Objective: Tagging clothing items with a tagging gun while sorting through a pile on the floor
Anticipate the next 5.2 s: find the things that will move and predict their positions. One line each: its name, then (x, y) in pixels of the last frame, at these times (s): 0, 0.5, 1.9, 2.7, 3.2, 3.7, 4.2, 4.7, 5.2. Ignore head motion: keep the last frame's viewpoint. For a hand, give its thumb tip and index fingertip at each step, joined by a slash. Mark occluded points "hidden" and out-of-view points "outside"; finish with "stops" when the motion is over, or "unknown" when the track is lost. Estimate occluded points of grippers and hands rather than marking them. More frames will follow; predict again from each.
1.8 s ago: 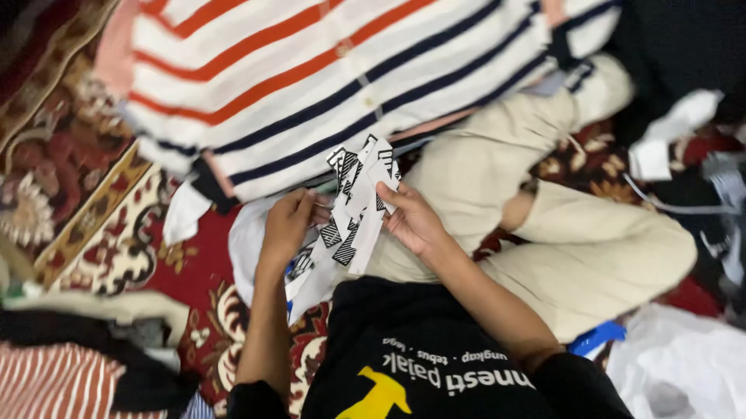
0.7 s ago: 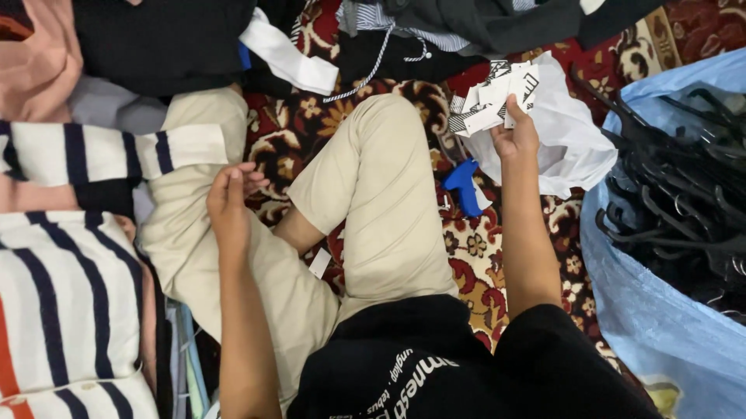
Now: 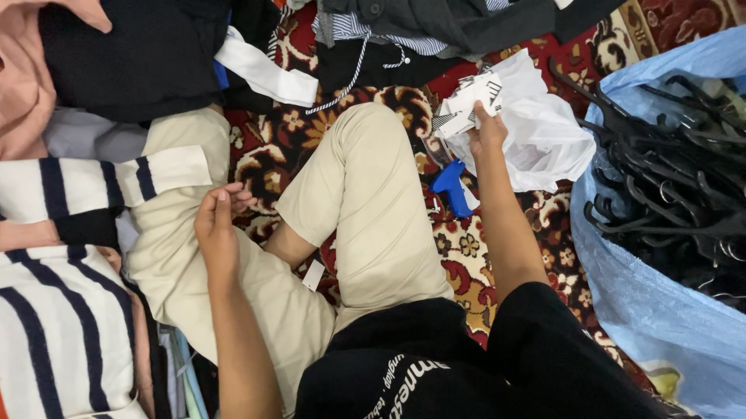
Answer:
bunch of black-and-white paper tags: (469, 104) (455, 97) (454, 78) stops
dark grey buttoned cardigan: (460, 23) (460, 23) (460, 23) outside outside (203, 64) (290, 192) (278, 189) (164, 359)
left hand: (220, 190)/(239, 186) (219, 189)/(238, 186) (274, 228)/(280, 215) (227, 181)/(236, 170) (218, 166)/(226, 150) (218, 118)/(206, 75) (313, 74)/(287, 51) (222, 147)/(231, 128) (57, 378)/(74, 362)
right hand: (482, 99)/(488, 102) (458, 95)/(474, 93) (396, 140)/(396, 139) (408, 4)/outside outside (273, 223)/(261, 206) (364, 299)/(354, 283) (411, 200)/(385, 172) (476, 111)/(470, 91)

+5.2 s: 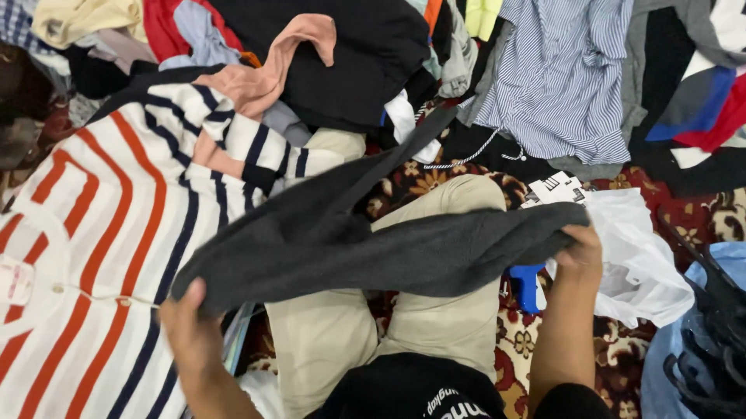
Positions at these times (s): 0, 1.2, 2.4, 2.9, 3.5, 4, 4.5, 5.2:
dark grey buttoned cardigan: (367, 254) (321, 243) (346, 293) (342, 292) (322, 287) (300, 282) (308, 282) (331, 284)
left hand: (195, 286)/(207, 282) (255, 272)/(246, 296) (188, 304)/(174, 304) (330, 246)/(309, 224) (240, 251)/(225, 237) (206, 251)/(200, 252) (230, 238)/(219, 231) (331, 208)/(341, 195)
right hand: (567, 230)/(566, 213) (414, 204)/(435, 215) (491, 247)/(503, 227) (409, 246)/(406, 241) (401, 238)/(411, 225) (445, 181)/(451, 177) (374, 207)/(369, 199) (368, 216)/(363, 216)

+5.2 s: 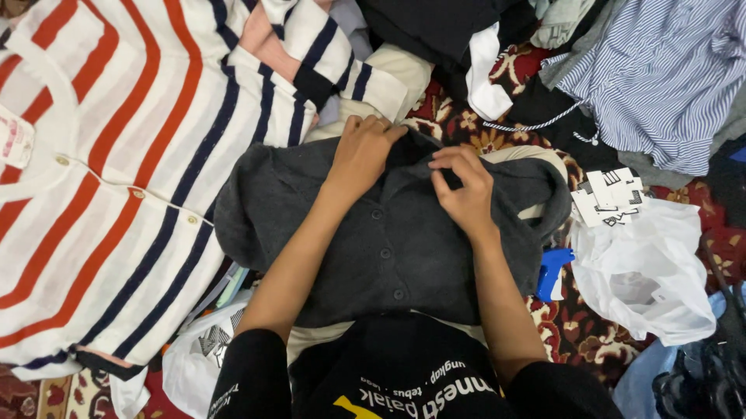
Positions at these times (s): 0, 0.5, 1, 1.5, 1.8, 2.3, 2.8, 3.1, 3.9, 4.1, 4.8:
dark grey buttoned cardigan: (390, 239) (402, 233) (406, 222) (404, 229) (394, 232) (402, 221) (405, 214) (406, 217) (415, 216) (411, 213) (407, 217)
left hand: (387, 145)/(403, 133) (404, 112)/(397, 114) (403, 115)/(405, 119) (419, 131)/(412, 126) (401, 159)/(404, 114) (370, 151)/(364, 131) (407, 124)/(408, 108) (404, 128)/(414, 100) (416, 203)/(425, 165) (394, 225)/(385, 180) (416, 125)/(408, 113)
right hand: (433, 168)/(430, 167) (436, 129)/(441, 100) (418, 134)/(431, 126) (412, 134)/(408, 129) (421, 120)/(419, 118) (423, 111)/(426, 108) (438, 104)/(427, 113) (410, 133)/(414, 111) (425, 110)/(423, 109) (427, 108)/(427, 107) (417, 110)/(422, 100)

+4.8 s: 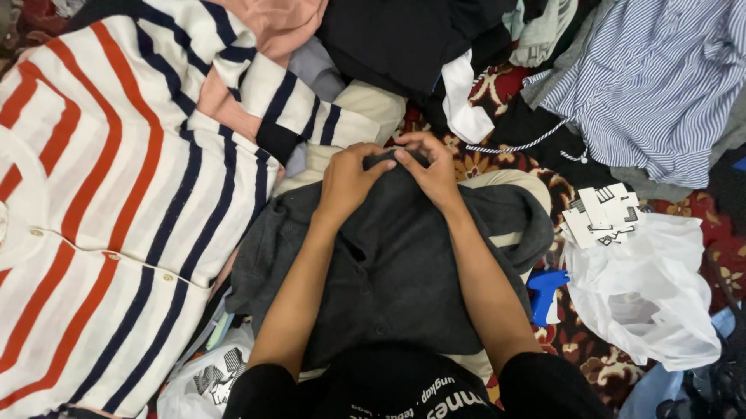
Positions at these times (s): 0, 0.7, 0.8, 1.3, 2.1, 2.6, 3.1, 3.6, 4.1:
dark grey buttoned cardigan: (390, 262) (377, 260) (381, 258) (387, 261) (396, 264) (395, 271) (399, 267) (408, 258) (387, 265)
single striped paper tag: hidden hidden hidden hidden hidden hidden hidden (593, 175) (415, 195)
left hand: (392, 168)/(384, 156) (381, 153)/(378, 153) (374, 149)/(373, 149) (373, 151)/(371, 153) (365, 150)/(362, 148) (366, 154)/(362, 153) (375, 163)/(369, 157) (381, 172)/(378, 154) (384, 173)/(383, 155)
right hand: (394, 152)/(398, 140) (400, 143)/(394, 149) (395, 149)/(396, 135) (461, 156)/(478, 130) (526, 188)/(532, 212) (580, 224)/(598, 221) (586, 233)/(605, 232) (583, 201)/(608, 186) (430, 183)/(426, 181)

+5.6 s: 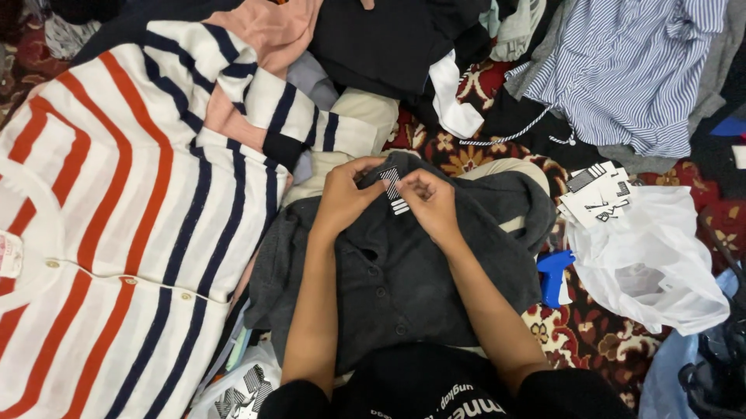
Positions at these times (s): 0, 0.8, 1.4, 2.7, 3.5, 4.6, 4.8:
dark grey buttoned cardigan: (390, 262) (424, 254) (421, 254) (391, 268) stops
blue tagging gun: (555, 276) (556, 272) (575, 255) (409, 190) (421, 194) stops
single striped paper tag: (395, 192) (387, 185) (384, 183) (380, 192) (393, 198) (393, 184) (392, 185)
left hand: (391, 185)/(389, 163) (385, 182)/(381, 159) (379, 178)/(375, 156) (372, 184)/(368, 161) (359, 183)/(371, 167) (361, 210)/(351, 206) (348, 205)/(337, 200)
right hand: (397, 186)/(398, 186) (537, 282)/(570, 271) (562, 244)/(586, 245) (392, 182)/(386, 194) (410, 193)/(392, 146) (407, 171)/(395, 179) (406, 172)/(392, 182)

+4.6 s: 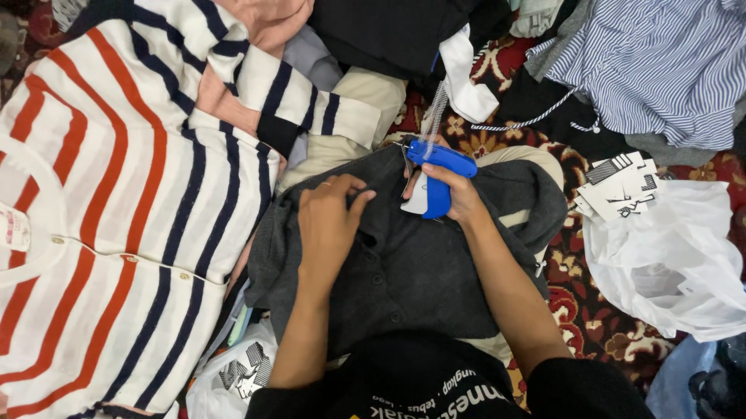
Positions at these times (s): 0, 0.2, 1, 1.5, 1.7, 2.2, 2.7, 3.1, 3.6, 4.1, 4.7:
blue tagging gun: (437, 173) (438, 176) (441, 184) (431, 187) (427, 188) (425, 187) (424, 180) (448, 170) (414, 198) stops
single striped paper tag: (408, 169) (407, 170) (410, 180) (398, 184) (393, 185) (392, 183) (393, 176) (422, 163) (380, 201) stops
left hand: (373, 195)/(363, 191) (360, 189)/(349, 183) (377, 168)/(376, 160) (368, 171)/(376, 161) (359, 166)/(371, 158) (377, 172)/(372, 145) (363, 209)/(335, 197) (339, 194)/(333, 195) (354, 191)/(343, 164) stops
right hand: (424, 155)/(410, 164) (423, 156)/(407, 167) (429, 175)/(408, 161) (416, 186)/(408, 158) (413, 190)/(406, 161) (411, 187)/(405, 156) (407, 177)/(402, 151) (438, 151)/(424, 146) (402, 199)/(389, 170) (399, 186)/(381, 196) (400, 196)/(389, 168)

